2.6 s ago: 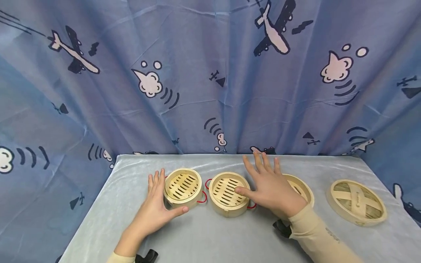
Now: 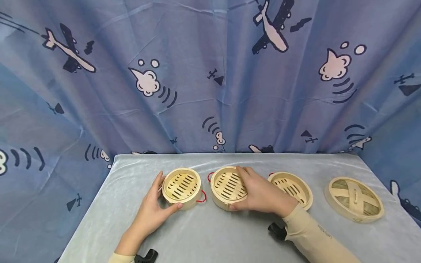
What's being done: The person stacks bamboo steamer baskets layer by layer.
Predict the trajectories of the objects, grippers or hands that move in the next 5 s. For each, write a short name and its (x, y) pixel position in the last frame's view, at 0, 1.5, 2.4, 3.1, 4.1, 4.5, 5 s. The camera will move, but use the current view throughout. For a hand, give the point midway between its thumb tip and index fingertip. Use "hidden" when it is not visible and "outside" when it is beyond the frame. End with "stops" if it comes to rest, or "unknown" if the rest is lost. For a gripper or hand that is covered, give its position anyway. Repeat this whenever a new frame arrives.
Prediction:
bamboo steamer basket with red handles: (230, 188) (207, 179) (198, 178) (189, 178) (180, 177) stops
right hand: (239, 185) (217, 175) (208, 175) (199, 175) (190, 175) (190, 173) (189, 171)

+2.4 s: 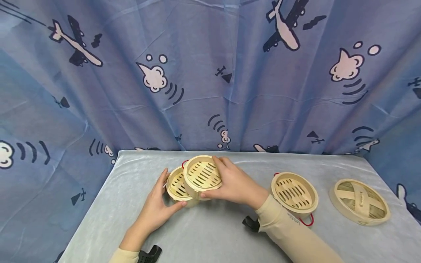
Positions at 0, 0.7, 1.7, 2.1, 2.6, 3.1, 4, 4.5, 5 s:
bamboo steamer basket with red handles: (203, 176) (194, 176) (185, 176) stops
right hand: (214, 173) (205, 173) (196, 173) (195, 172) (194, 170) (193, 173) (194, 170) (226, 153) (280, 174)

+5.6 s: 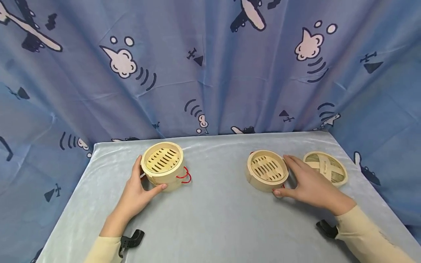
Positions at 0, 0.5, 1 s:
right hand: (285, 172) (279, 169) (276, 172)

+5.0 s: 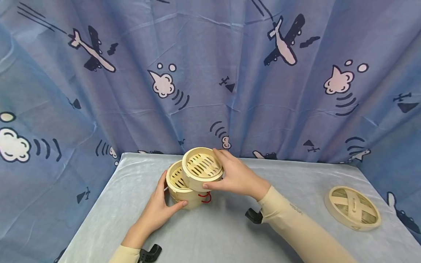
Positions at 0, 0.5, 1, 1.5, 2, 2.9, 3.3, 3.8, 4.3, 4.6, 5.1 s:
bamboo steamer basket with red handles: (202, 168) (194, 169) (191, 168) (188, 168) stops
right hand: (215, 165) (207, 165) (204, 166) (200, 164) (197, 165) (221, 164) (241, 165) (270, 171) (287, 182) (298, 186) (320, 187)

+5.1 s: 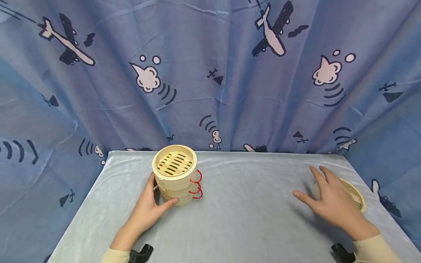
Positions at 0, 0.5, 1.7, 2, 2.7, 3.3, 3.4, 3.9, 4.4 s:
woven bamboo steamer lid: (343, 196) (343, 196) (339, 196) (338, 196) (331, 190) (310, 181) (307, 180) (300, 177) (293, 174)
right hand: (309, 179) (330, 183) (342, 192) (342, 192) (337, 184) (315, 179) (313, 178) (303, 176) (297, 173)

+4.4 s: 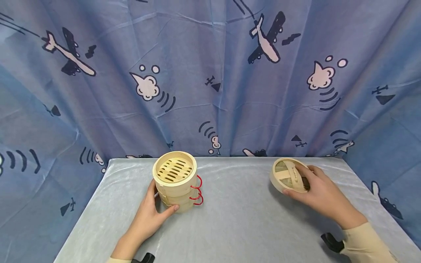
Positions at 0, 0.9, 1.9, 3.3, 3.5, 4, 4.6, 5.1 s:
woven bamboo steamer lid: (291, 177) (281, 174) (263, 171) (235, 166) (231, 166) (220, 165) (210, 164) (203, 165)
right hand: (296, 176) (284, 173) (266, 171) (240, 167) (236, 167) (225, 167) (216, 166) (210, 167)

